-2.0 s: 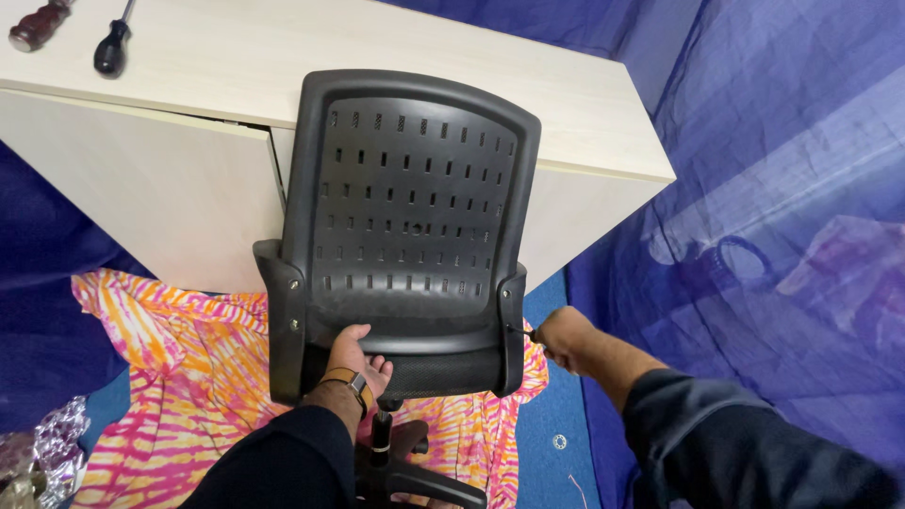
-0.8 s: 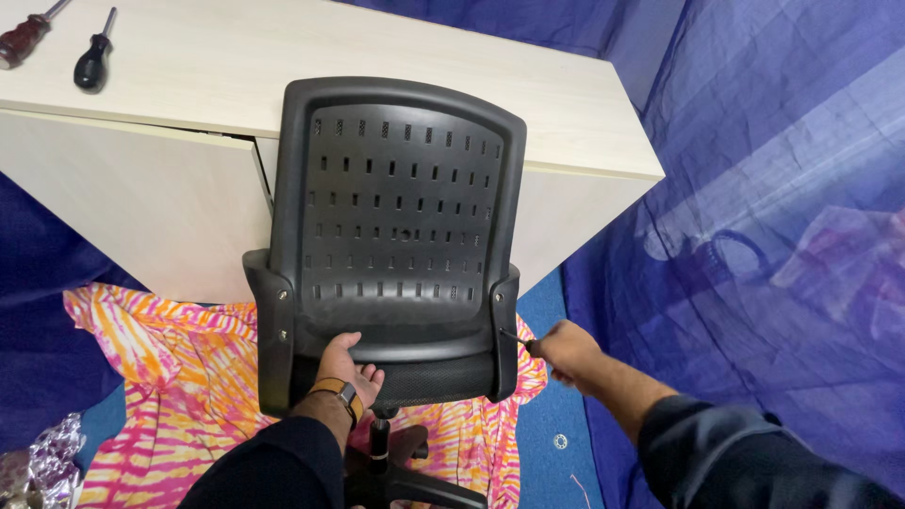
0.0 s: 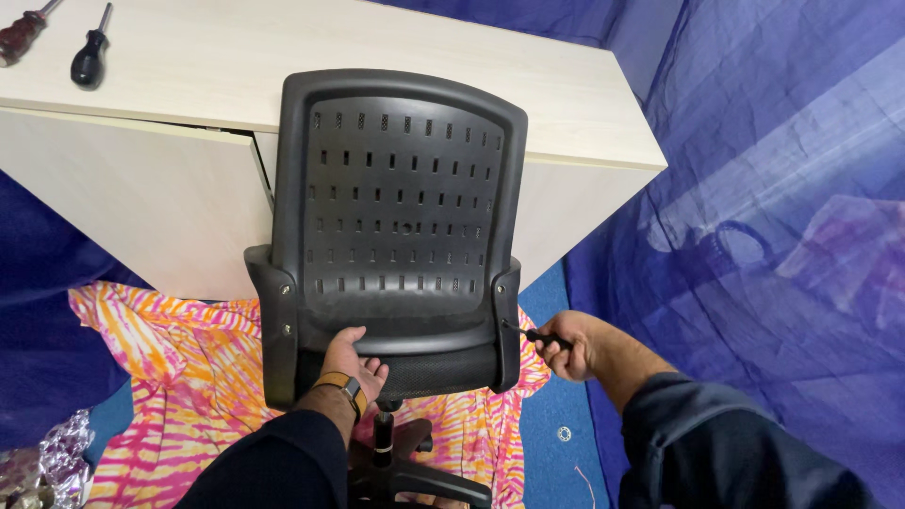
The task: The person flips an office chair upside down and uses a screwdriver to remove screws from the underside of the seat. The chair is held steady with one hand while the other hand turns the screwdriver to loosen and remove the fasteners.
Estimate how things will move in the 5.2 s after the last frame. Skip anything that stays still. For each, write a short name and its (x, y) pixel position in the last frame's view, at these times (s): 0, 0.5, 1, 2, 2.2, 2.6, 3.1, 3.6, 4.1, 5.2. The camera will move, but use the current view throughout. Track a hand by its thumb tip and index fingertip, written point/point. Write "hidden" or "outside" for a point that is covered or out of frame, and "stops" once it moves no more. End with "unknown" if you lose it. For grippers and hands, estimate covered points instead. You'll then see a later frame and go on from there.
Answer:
right hand: (537, 336)/(544, 344) (553, 340)/(548, 331) (538, 329)/(548, 345) (537, 327)/(536, 325) (546, 326)/(552, 341) (550, 348)/(535, 331) (546, 323)/(552, 337) (543, 347)/(536, 334) (539, 333)/(543, 343) (552, 347)/(541, 333)

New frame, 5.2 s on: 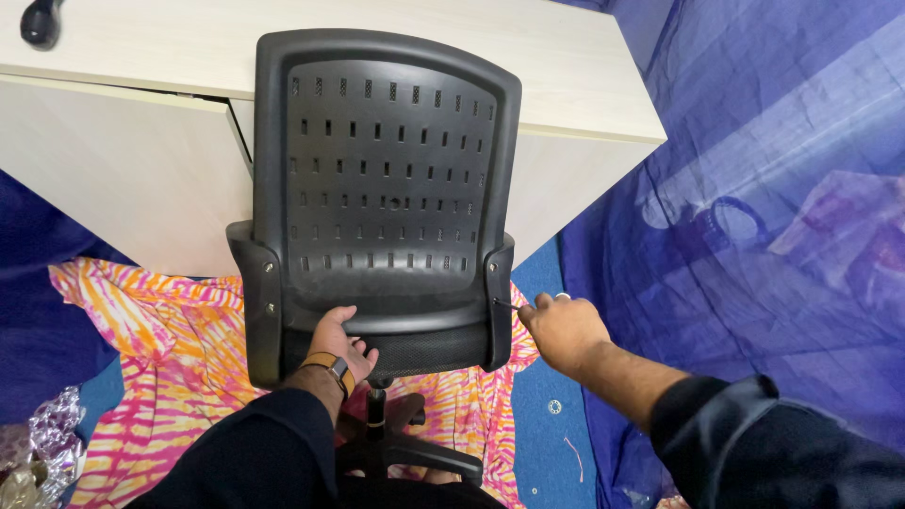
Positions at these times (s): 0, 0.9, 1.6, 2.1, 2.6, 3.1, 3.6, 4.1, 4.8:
left hand: (351, 306)/(355, 337) (344, 300)/(356, 321) (355, 306)/(355, 323) (360, 308)/(361, 323) (359, 308)/(361, 319) (362, 310)/(359, 322) (361, 309)/(357, 326) stops
right hand: (547, 330)/(536, 316) (539, 339)/(530, 322) (540, 322)/(547, 315) (526, 325)/(523, 316) (529, 319)/(538, 308) (527, 303)/(536, 308) (535, 321)/(532, 297) (523, 308)/(534, 313) (542, 329)/(536, 318)

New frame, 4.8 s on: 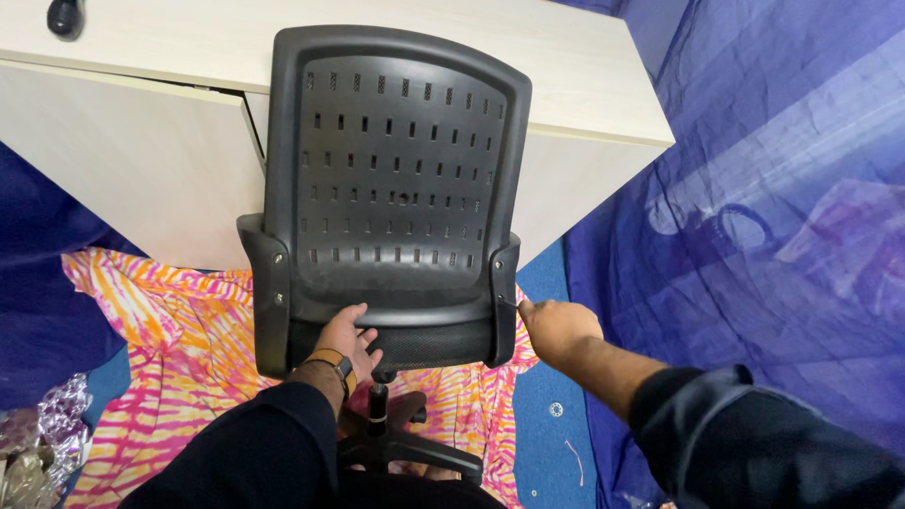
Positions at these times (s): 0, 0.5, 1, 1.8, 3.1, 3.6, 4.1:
black-handled screwdriver: (522, 308) (521, 316) (526, 384) (398, 451) (274, 431) (318, 411) (318, 364)
left hand: (362, 305)/(363, 327) (353, 306)/(355, 337) (317, 386)/(323, 383) (262, 493)/(273, 475) (158, 486)/(175, 472) (230, 428)/(244, 426) (316, 359)/(312, 334)
right hand: (544, 326)/(538, 315) (519, 311)/(525, 327) (523, 403)/(528, 400) (412, 490)/(408, 468) (298, 448)/(300, 489) (337, 427)/(327, 452) (315, 384)/(335, 389)

